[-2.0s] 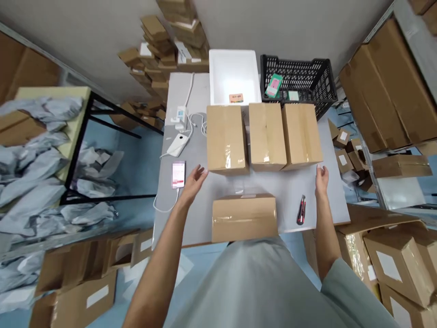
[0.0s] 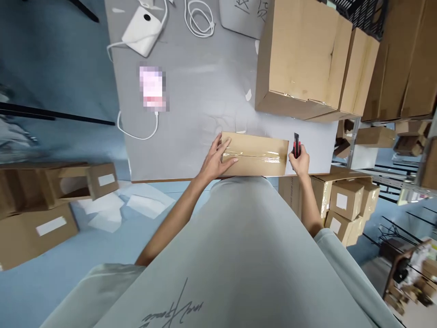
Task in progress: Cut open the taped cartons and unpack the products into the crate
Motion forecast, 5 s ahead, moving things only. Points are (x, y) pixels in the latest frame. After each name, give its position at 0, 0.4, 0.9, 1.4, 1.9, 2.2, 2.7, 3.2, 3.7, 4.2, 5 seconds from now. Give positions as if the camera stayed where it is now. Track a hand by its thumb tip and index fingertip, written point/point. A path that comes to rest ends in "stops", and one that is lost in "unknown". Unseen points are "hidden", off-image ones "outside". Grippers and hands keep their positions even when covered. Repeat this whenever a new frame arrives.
taped cardboard carton: (255, 155) (257, 154) (258, 153) (256, 152) (255, 154) (252, 154) (251, 153) (242, 155) (270, 153) (267, 153) (272, 154)
red and black utility knife: (265, 160) (240, 159) (235, 158) (234, 157) (244, 156) (278, 159) (295, 159) (280, 157) (308, 149) (297, 151) (258, 163)
left hand: (238, 161)/(229, 137) (235, 163)/(231, 139) (237, 164)/(232, 140) (236, 163)/(231, 138) (237, 164)/(229, 138) (239, 161)/(228, 137) (239, 149)/(226, 136) (225, 150)/(211, 136) (241, 144)/(238, 140) (249, 139)/(247, 133) (248, 140)/(247, 135)

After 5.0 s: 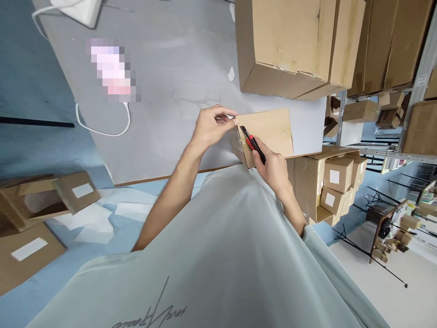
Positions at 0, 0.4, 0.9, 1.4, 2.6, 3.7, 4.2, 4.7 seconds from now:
red and black utility knife: (253, 144) (249, 147) (244, 148) (267, 166) (291, 133) (296, 144) (295, 157) (301, 147)
left hand: (239, 121)/(236, 116) (237, 122)/(237, 117) (236, 123)/(237, 118) (234, 125)/(236, 119) (282, 138)/(283, 131) (287, 139)/(287, 136) (286, 140)/(286, 136) (255, 137)/(243, 120)
right hand: (256, 151)/(252, 136) (253, 157)/(252, 139) (253, 167)/(248, 147) (272, 177)/(268, 159) (295, 144)/(290, 130) (299, 159)/(294, 139) (303, 173)/(294, 158) (305, 154)/(300, 142)

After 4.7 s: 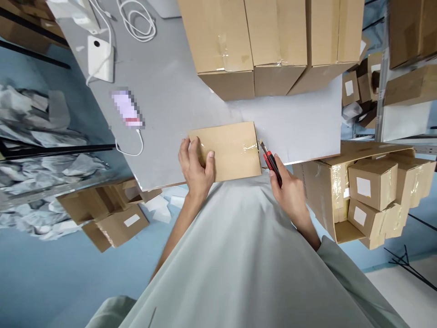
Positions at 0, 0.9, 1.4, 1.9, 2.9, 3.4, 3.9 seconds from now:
taped cardboard carton: (225, 152) (214, 153) (201, 154) (228, 147) (209, 149) (214, 148) (223, 146)
red and black utility knife: (270, 162) (276, 153) (247, 140) (262, 139) (199, 158) (195, 157) (229, 147)
left hand: (211, 154)/(197, 137) (193, 156)/(179, 140) (149, 160)/(155, 154) (196, 146)/(203, 141) (190, 167)/(192, 148) (193, 166)/(193, 147) (196, 164)/(192, 146)
right hand: (272, 172)/(273, 155) (276, 159)/(276, 148) (244, 146)/(245, 143) (259, 147)/(264, 138) (198, 162)/(206, 155) (198, 158)/(205, 155) (239, 145)/(240, 147)

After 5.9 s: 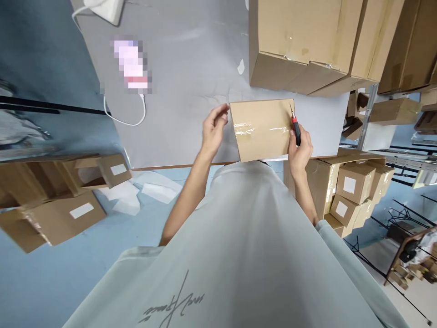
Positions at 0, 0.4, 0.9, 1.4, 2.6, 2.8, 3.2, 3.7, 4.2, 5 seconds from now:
taped cardboard carton: (262, 129) (260, 131) (260, 129) (261, 131) (254, 133) (260, 134) (263, 132) (273, 127) (271, 126) (268, 130)
red and black utility knife: (296, 128) (275, 138) (242, 144) (241, 149) (316, 138) (309, 137) (300, 136) (298, 135) (294, 134) (295, 155)
left hand: (228, 112)/(227, 103) (234, 115)/(234, 104) (233, 116)/(233, 105) (235, 114)/(238, 105) (237, 138)/(232, 106) (237, 138)/(231, 106) (272, 125)/(269, 101) (290, 117)/(287, 111) (292, 125)/(288, 115) (298, 131)/(294, 117)
right hand: (294, 131)/(293, 120) (270, 146)/(271, 130) (241, 153)/(243, 133) (238, 165)/(245, 144) (306, 147)/(308, 135) (299, 142)/(299, 137) (298, 141)/(291, 136) (303, 147)/(296, 132) (301, 144)/(296, 127) (296, 170)/(296, 149)

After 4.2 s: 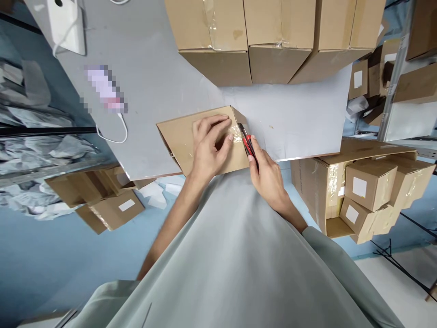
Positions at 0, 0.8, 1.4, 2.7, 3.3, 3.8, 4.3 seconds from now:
taped cardboard carton: (201, 141) (201, 146) (208, 145) (198, 143) (186, 143) (200, 150) (208, 152)
red and black utility knife: (247, 144) (255, 168) (283, 133) (287, 133) stops
left hand: (234, 136)/(232, 121) (240, 143)/(241, 124) (182, 152)/(152, 131) unknown
right hand: (251, 158)/(247, 135) (252, 187)/(253, 161) (281, 137)/(281, 137) (225, 141)/(236, 128) (224, 151)/(249, 140) (232, 158)/(257, 148) (230, 158)/(252, 147)

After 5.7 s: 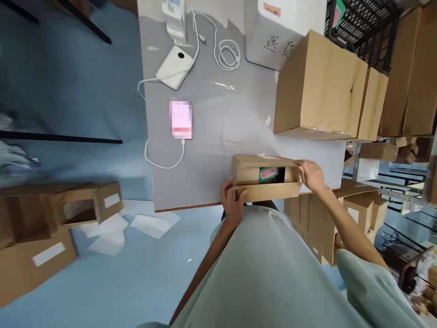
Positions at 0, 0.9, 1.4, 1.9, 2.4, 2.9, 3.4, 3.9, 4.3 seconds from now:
taped cardboard carton: (267, 178) (276, 178) (267, 179) (268, 178) (277, 187) (273, 184) stops
green and pink product box: (268, 174) (268, 174) (268, 174) (271, 175) (268, 184) (300, 195) (311, 184) (318, 193) (320, 193)
left hand: (244, 188)/(238, 189) (262, 201)/(258, 201) (269, 198)/(268, 188) (270, 201)/(268, 184) (276, 198)/(267, 180) (289, 191)/(284, 181) (302, 198)/(290, 184) (312, 213)/(297, 193) (314, 210)/(297, 194)
right hand: (298, 167)/(292, 164) (296, 159)/(287, 156) (284, 185)/(279, 183) (261, 189)/(254, 189) (282, 192)/(275, 181) (327, 222)/(331, 194) (372, 207)/(353, 175) (373, 189)/(358, 181) (376, 196)/(357, 182)

